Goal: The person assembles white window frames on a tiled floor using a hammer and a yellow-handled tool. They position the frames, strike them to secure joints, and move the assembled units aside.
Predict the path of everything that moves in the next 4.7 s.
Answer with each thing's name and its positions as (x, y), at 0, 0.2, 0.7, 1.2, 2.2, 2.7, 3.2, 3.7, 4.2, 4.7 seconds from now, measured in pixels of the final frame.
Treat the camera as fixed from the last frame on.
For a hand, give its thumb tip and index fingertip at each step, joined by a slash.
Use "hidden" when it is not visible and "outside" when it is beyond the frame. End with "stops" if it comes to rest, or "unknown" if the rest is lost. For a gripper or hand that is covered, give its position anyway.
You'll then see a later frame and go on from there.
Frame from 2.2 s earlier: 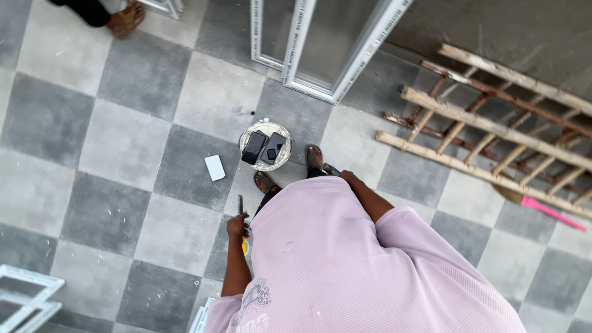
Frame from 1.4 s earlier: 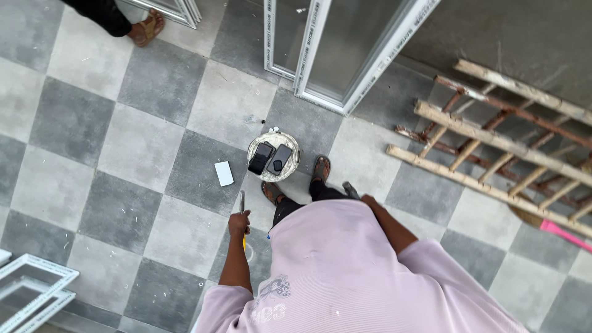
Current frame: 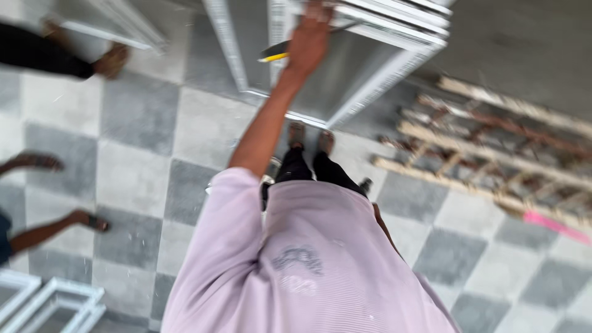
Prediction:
yellow-handled chisel: hidden (298, 69) (318, 25) (281, 140) (202, 212) (194, 220) (200, 210) (214, 205) (220, 193) (202, 167)
metal-handled hammer: (365, 189) (367, 186) (375, 183) (426, 190) (384, 221) (384, 236) (394, 235) (386, 242) (375, 202) (374, 189)
pair of narrow white window frames: hidden (334, 81) (328, 104) (328, 104) (298, 150) (303, 163) (305, 168) (299, 175) (301, 164) (271, 143)
pair of narrow white window frames: (350, 42) (350, 42) (346, 41) (321, 131) (295, 160) (297, 173) (307, 179) (298, 178) (300, 150) (283, 135)
right hand: (349, 198)/(354, 202) (352, 193)/(357, 197) (358, 185)/(360, 191) (417, 180)/(418, 189) (363, 235)/(373, 218) (366, 248)/(372, 228) (379, 247)/(378, 231) (379, 252)/(376, 242) (369, 202)/(362, 205) (369, 186)/(359, 189)

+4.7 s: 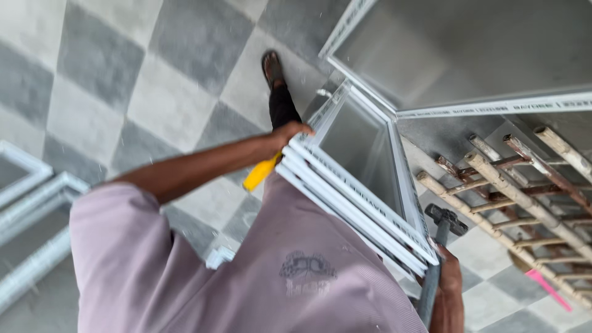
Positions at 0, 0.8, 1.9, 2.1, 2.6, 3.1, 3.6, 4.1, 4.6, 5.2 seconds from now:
yellow-handled chisel: (272, 163) (121, 19) outside outside outside outside outside outside outside outside
metal-handled hammer: (439, 248) (337, 124) outside outside (379, 13) (352, 38) (316, 74) (385, 9) (349, 90) (282, 168)
pair of narrow white window frames: (356, 166) (240, 50) outside outside outside outside (234, 1) outside outside outside
pair of narrow white window frames: (363, 153) (249, 25) outside outside outside outside stops
left hand: (315, 130)/(316, 139) outside/(178, 4) outside outside outside outside outside outside outside outside
right hand: (435, 242)/(421, 239) (330, 118)/(318, 120) outside outside outside outside (320, 35)/(305, 40) outside (337, 75)/(337, 73) (266, 164)/(266, 167)

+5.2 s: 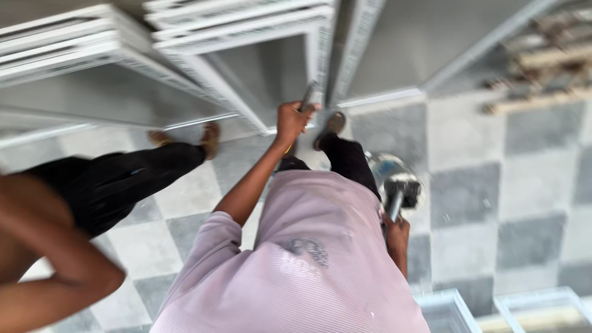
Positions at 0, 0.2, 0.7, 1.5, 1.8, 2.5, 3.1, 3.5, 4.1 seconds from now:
yellow-handled chisel: (300, 116) (332, 127) (415, 89) outside outside outside outside outside outside
metal-handled hammer: (396, 205) (422, 201) (468, 114) outside (547, 9) outside outside outside outside
left hand: (319, 104)/(311, 113) (352, 103)/(344, 114) (389, 59)/(404, 77) outside outside outside outside outside outside
right hand: (384, 213)/(384, 214) (406, 202)/(404, 205) (450, 121)/(453, 122) outside (538, 11)/(534, 26) outside/(576, 0) outside outside outside

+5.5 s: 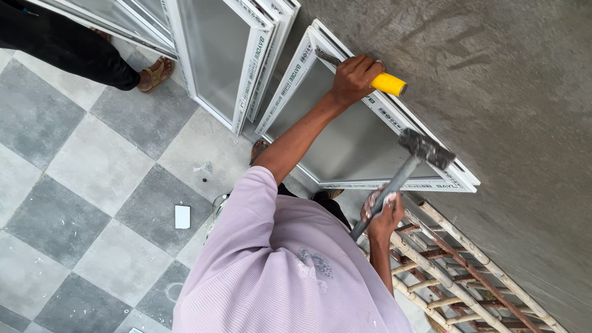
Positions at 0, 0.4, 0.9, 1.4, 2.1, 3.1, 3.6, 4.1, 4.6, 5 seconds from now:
yellow-handled chisel: (364, 74) (361, 70) (362, 70) (362, 67) (348, 85) (339, 160) (378, 130) (365, 102) (366, 73) (365, 75)
metal-handled hammer: (400, 179) (399, 145) (411, 144) (411, 143) (419, 190) (415, 207) (407, 210) (403, 192) (396, 202) (410, 181)
wide white window frames: (350, 130) (350, 130) (350, 130) (350, 130) (350, 130) (323, 165) (335, 140) stops
left hand: (383, 69)/(376, 69) (379, 69)/(375, 67) (378, 68)/(376, 66) (377, 65)/(374, 64) (367, 82)/(360, 81) (347, 159)/(349, 157) (385, 137)/(390, 133) (374, 106)/(383, 96) (382, 71)/(384, 66) (383, 75)/(378, 71)
right hand: (388, 190)/(378, 188) (395, 157)/(380, 159) (404, 154)/(389, 155) (402, 152)/(391, 150) (410, 201)/(398, 198) (409, 218)/(395, 215) (399, 223)/(384, 220) (397, 207)/(383, 205) (387, 213)/(375, 210) (397, 191)/(382, 186)

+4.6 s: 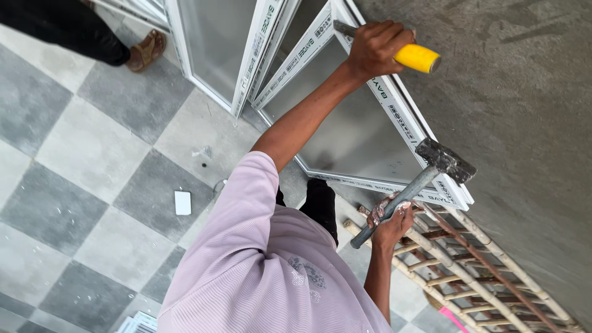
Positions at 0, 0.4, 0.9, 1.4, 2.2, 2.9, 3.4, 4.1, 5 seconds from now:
yellow-handled chisel: (387, 47) (386, 49) (391, 50) (392, 41) (401, 65) (387, 46) (387, 41) (390, 36) (385, 29)
metal-handled hammer: (414, 188) (432, 166) (442, 136) (445, 131) (434, 144) (436, 145) (452, 144) (452, 130) (433, 128)
left hand: (405, 45)/(408, 38) (406, 48)/(402, 44) (406, 48)/(407, 40) (407, 41)/(408, 33) (423, 59)/(413, 56) (412, 44)/(405, 40) (414, 37)/(404, 38) (410, 33)/(408, 28) (403, 35)/(405, 24)
right hand: (405, 200)/(392, 197) (418, 177)/(401, 172) (432, 149)/(414, 144) (435, 143)/(417, 139) (428, 158)/(407, 156) (429, 160)/(407, 158) (433, 152)/(412, 149) (440, 141)/(420, 137) (425, 145)/(407, 143)

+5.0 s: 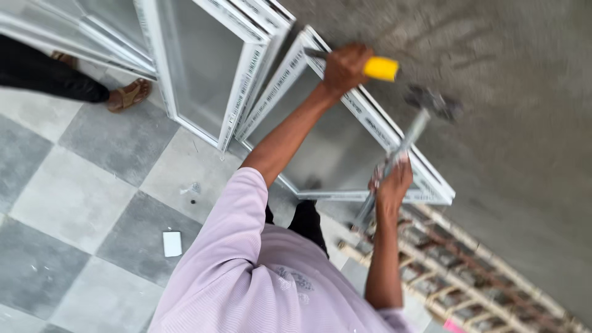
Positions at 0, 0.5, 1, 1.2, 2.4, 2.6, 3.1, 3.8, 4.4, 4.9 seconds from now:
metal-handled hammer: (407, 142) (404, 150) (405, 148) (399, 132) (392, 136) (411, 141) (424, 142) (413, 143) (402, 140) (404, 152)
right hand: (403, 157)/(387, 157) (400, 165)/(381, 167) (394, 163)/(378, 163) (393, 152)/(378, 151) (386, 151)/(373, 150) (397, 152)/(380, 150) (418, 156)/(400, 154) (408, 157)/(390, 156) (396, 159)/(380, 157) (392, 159)/(381, 155)

